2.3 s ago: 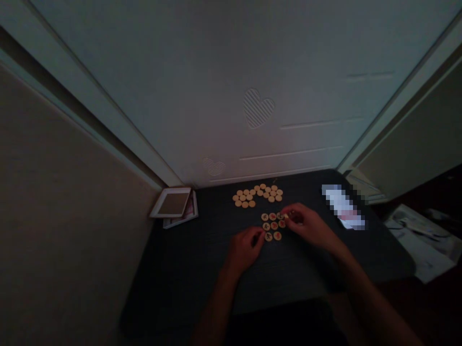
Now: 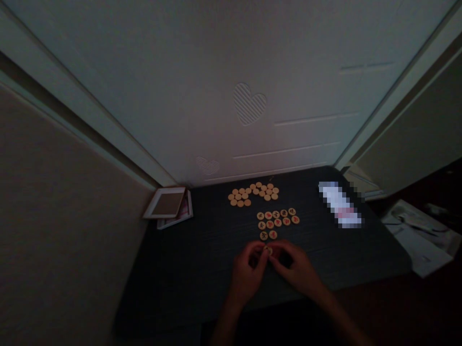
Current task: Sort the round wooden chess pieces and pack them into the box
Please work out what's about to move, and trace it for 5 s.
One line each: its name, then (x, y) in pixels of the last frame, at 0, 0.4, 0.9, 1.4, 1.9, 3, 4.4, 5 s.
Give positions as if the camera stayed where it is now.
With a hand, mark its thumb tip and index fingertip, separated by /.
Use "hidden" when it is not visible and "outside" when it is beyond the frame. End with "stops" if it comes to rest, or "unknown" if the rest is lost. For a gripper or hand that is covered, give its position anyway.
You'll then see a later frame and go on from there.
round wooden chess piece with dark character: (269, 251) (270, 251) (289, 233) stops
round wooden chess piece with dark character: (240, 204) (240, 204) (240, 204) (240, 204) (240, 204) (265, 241) (281, 240) (282, 233)
left hand: (268, 251)/(267, 248) (266, 251)/(268, 248) (268, 253)/(270, 251) (268, 253)/(270, 251) (256, 236)/(259, 234) (264, 245)/(266, 239) (269, 250)/(270, 242) (269, 251)/(272, 246)
right hand: (271, 258)/(267, 248) (272, 259)/(266, 247) (292, 241)/(290, 235) (292, 240)/(289, 234) (296, 238)/(293, 235) (280, 255)/(275, 245) (285, 248)/(280, 243) (286, 240)/(281, 234)

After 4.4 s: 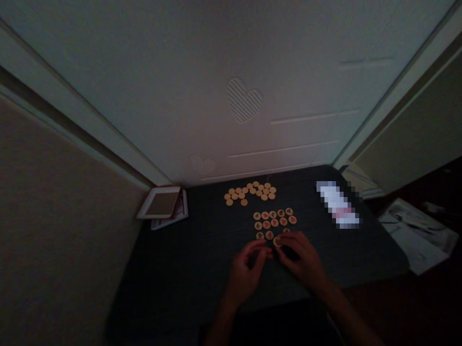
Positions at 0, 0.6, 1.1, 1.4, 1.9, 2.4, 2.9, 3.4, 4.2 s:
round wooden chess piece with red character: (244, 202) (244, 202) (244, 202) (244, 202) (244, 202) (245, 201) (245, 207) (278, 243) (278, 248)
left hand: (265, 251)/(266, 243) (266, 252)/(268, 247) (266, 253)/(268, 250) (266, 253)/(268, 249) (266, 251)/(269, 250) (246, 209)/(248, 203) (247, 213)/(248, 209) (280, 250)/(282, 241) (281, 253)/(278, 246)
right hand: (281, 250)/(277, 245) (282, 241)/(277, 234) (282, 241)/(278, 235) (289, 238)/(284, 234) (289, 238)/(285, 234) (292, 238)/(288, 234) (292, 238)/(288, 235) (286, 251)/(282, 243) (280, 255)/(277, 248)

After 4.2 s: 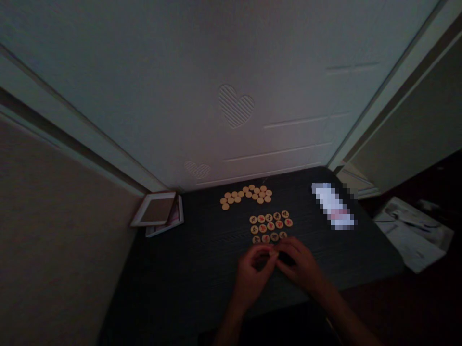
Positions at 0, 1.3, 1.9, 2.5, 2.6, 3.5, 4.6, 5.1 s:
round wooden chess piece with red character: (274, 252) (272, 251) (275, 249) (290, 231) (291, 229) (296, 231) (291, 232) (292, 232)
left hand: (276, 257)/(274, 250) (267, 247)/(271, 248) (272, 253)/(274, 248) (273, 252)/(275, 251) (274, 253)/(276, 251) (274, 253)/(276, 252) (274, 254)/(276, 253) (236, 217)/(236, 212)
right hand: (276, 259)/(273, 252) (275, 258)/(270, 246) (279, 254)/(273, 249) (293, 235)/(289, 231) (295, 235)/(292, 229) (299, 234)/(295, 229) (296, 232)/(294, 231) (301, 231)/(297, 228)

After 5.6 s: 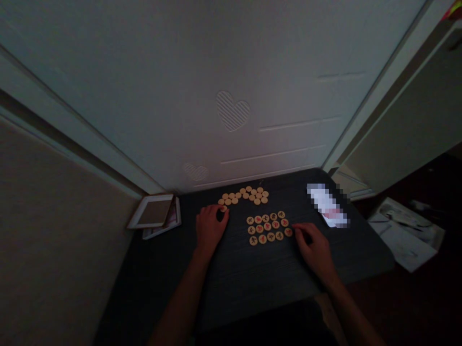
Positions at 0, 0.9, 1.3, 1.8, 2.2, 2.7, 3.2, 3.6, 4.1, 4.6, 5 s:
round wooden chess piece with red character: (223, 209) (234, 203) (249, 197) (256, 200) (273, 192) (277, 203) stops
round wooden chess piece with dark character: (264, 200) (264, 200) (264, 200) (264, 200) (264, 200) (264, 200) (264, 200) (264, 200) (263, 200) (264, 199) (273, 192)
left hand: (226, 211)/(224, 210) (237, 208)/(237, 202) (248, 197)/(248, 195) (254, 204)/(255, 201) (241, 201)/(241, 201) (243, 203)/(244, 203) stops
right hand: (297, 231)/(293, 227) (289, 219)/(284, 215) (260, 195)/(255, 192) (257, 205)/(254, 199) (274, 195)/(270, 192) (276, 203)/(276, 204) (275, 204)/(276, 205) (276, 200)/(274, 201) (262, 203)/(265, 202) (265, 204)/(265, 197) (273, 196)/(269, 190)

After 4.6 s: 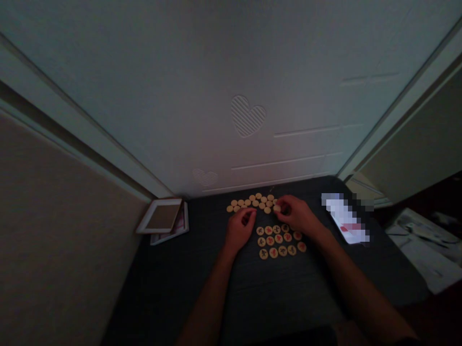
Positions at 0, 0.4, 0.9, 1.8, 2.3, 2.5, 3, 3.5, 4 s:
round wooden chess piece with dark character: (276, 209) (287, 203) (290, 198) (288, 201) (290, 199) (290, 198) (291, 201) (289, 198) (287, 206)
right hand: (277, 213)/(277, 207) (288, 207)/(283, 199) (293, 200)/(289, 193) (289, 202)/(288, 199) (292, 199)/(289, 194) (292, 200)/(290, 193) (291, 201)/(290, 196) (292, 201)/(291, 195) (287, 204)/(288, 202)

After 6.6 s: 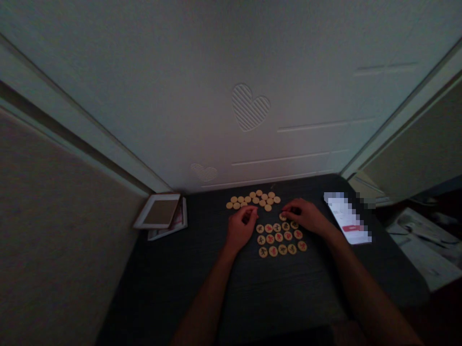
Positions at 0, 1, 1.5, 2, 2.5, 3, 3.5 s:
round wooden chess piece: (268, 208) (269, 208) (264, 211) (263, 209) (276, 208) (276, 209) (297, 190)
left hand: (256, 212)/(257, 211) (270, 212)/(272, 210) (263, 215)/(263, 214) (264, 214)/(262, 213) (275, 209)/(274, 206) (275, 210)/(273, 210) (260, 209)/(264, 206)
right hand: (284, 214)/(283, 214) (292, 200)/(289, 200) (293, 200)/(289, 200) (294, 198)/(290, 198) (278, 215)/(273, 204) (278, 214)/(272, 208) (298, 193)/(298, 186)

